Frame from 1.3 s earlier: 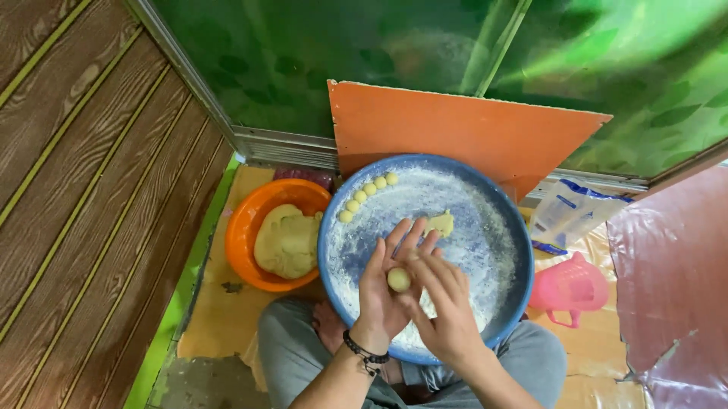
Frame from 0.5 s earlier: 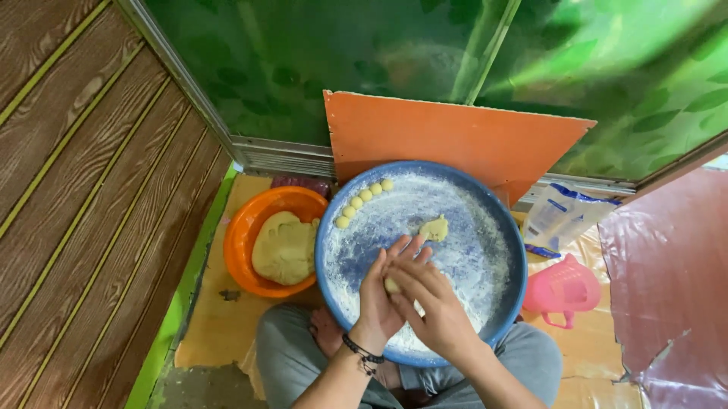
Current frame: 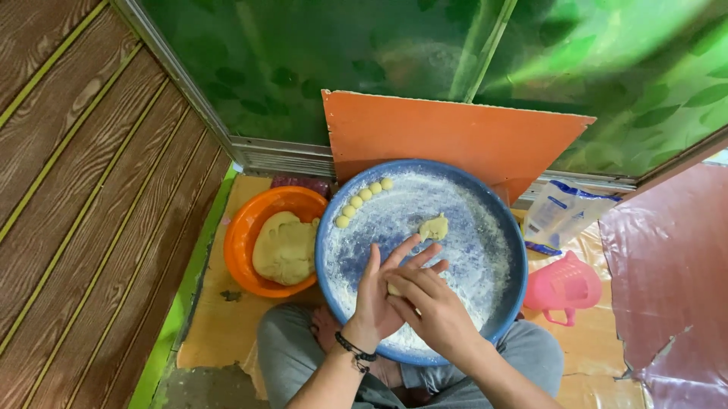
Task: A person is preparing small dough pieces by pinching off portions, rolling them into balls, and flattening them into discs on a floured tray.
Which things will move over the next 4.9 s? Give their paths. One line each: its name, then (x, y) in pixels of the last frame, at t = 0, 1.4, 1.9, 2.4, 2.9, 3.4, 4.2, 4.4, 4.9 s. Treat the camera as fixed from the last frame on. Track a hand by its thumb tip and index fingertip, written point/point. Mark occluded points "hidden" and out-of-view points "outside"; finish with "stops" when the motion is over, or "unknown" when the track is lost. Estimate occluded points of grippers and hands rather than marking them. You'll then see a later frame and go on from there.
small yellow dough ball: (395, 287) (392, 270) (396, 271) (399, 277) (399, 281) (402, 280) (399, 285) (400, 282) (401, 276)
left hand: (373, 245)/(420, 235) (372, 230)/(413, 220) (381, 236)/(417, 223) (380, 239)/(417, 228) (381, 241)/(419, 231) (379, 244)/(416, 235) (386, 249)/(417, 240) (384, 244)/(423, 240) (382, 239)/(423, 237)
right hand: (393, 301)/(386, 279) (389, 288)/(390, 250) (394, 293)/(391, 260) (395, 292)/(390, 265) (397, 298)/(391, 268) (397, 297)/(391, 272) (401, 302)/(392, 268) (402, 308)/(388, 278) (398, 304)/(384, 276)

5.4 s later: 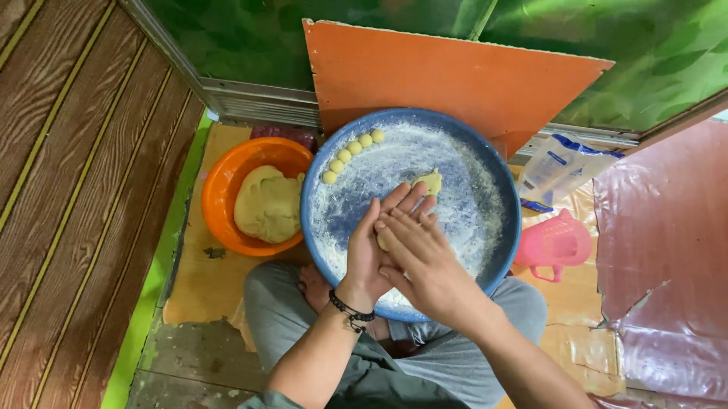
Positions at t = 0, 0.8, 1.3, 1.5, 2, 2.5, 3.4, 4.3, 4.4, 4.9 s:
left hand: (376, 198)/(405, 182) (378, 219)/(363, 173) (350, 202)/(375, 163) (376, 207)/(371, 161) (366, 203)/(399, 166) (372, 192)/(432, 185) (368, 191)/(426, 179) (346, 193)/(389, 162) (351, 196)/(395, 165) (344, 202)/(382, 172)
right hand: (383, 265)/(386, 215) (380, 287)/(418, 227) (407, 274)/(446, 222) (388, 289)/(429, 231) (409, 273)/(435, 221) (399, 278)/(392, 238) (396, 269)/(393, 236) (380, 254)/(387, 217) (385, 251)/(384, 220) (394, 282)/(397, 224)

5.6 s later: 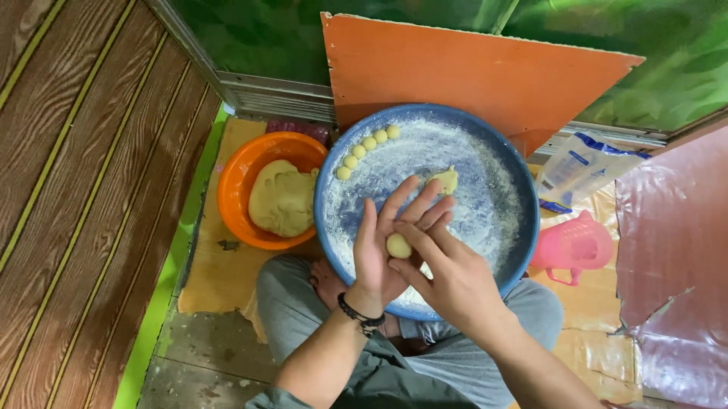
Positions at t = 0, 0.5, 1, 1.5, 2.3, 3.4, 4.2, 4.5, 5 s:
small yellow dough ball: (398, 245) (394, 246) (413, 240) (399, 241) (409, 245) (403, 244) (393, 243) stops
left hand: (367, 201)/(417, 176) (364, 200)/(401, 181) (387, 208)/(437, 193) (375, 209)/(420, 191) (386, 203)/(423, 187) (402, 212)/(408, 178) (392, 226)/(390, 181) stops
right hand: (396, 262)/(399, 228) (420, 261)/(433, 212) (412, 249)/(411, 218) (404, 273)/(406, 230) (414, 256)/(406, 222) (408, 267)/(413, 220) (391, 277)/(407, 226) (397, 278)/(430, 225) (393, 281)/(424, 229)

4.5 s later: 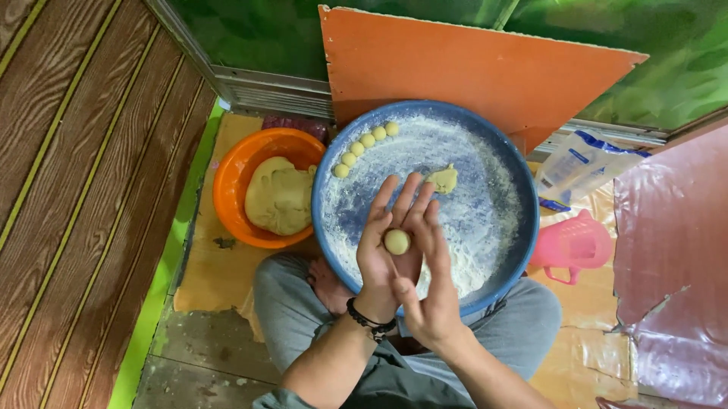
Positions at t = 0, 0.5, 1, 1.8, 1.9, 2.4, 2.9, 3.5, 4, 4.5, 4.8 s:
small yellow dough ball: (396, 241) (396, 242) (415, 241) (401, 242) (400, 242) (398, 245) (399, 240) (405, 249) (403, 250) (396, 240) (399, 244)
left hand: (395, 221)/(395, 179) (395, 222)/(395, 180) (412, 218)/(425, 186) (380, 212)/(421, 188) (373, 210)/(415, 189) (397, 224)/(400, 179) (387, 210)/(404, 182) (387, 210)/(417, 182) (393, 210)/(420, 185) (391, 213)/(394, 179) (395, 217)/(399, 180)
right hand: (399, 277)/(432, 224) (394, 281)/(426, 227) (417, 252)/(440, 202) (388, 283)/(395, 230) (400, 275)/(414, 219) (406, 265)/(414, 227) (413, 263)/(436, 215) (404, 278)/(414, 222) (413, 275)/(424, 222) (402, 281)/(440, 222) (400, 280)/(432, 221)

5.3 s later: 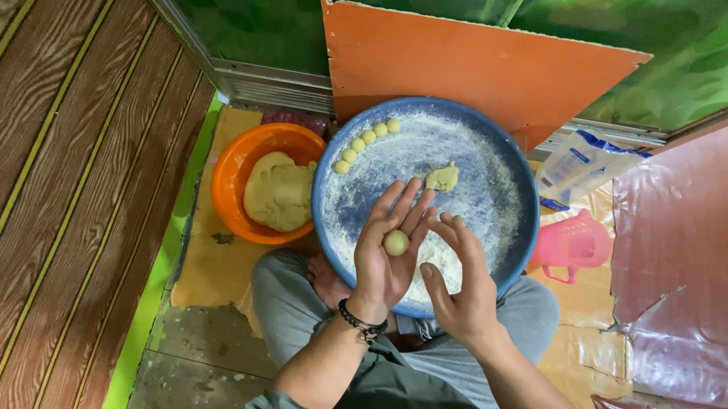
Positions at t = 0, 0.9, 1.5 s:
left hand: (397, 228)/(400, 184) (371, 206)/(409, 184) (364, 218)/(399, 197)
right hand: (424, 268)/(452, 220) (396, 257)/(388, 233) (387, 266)/(381, 238)

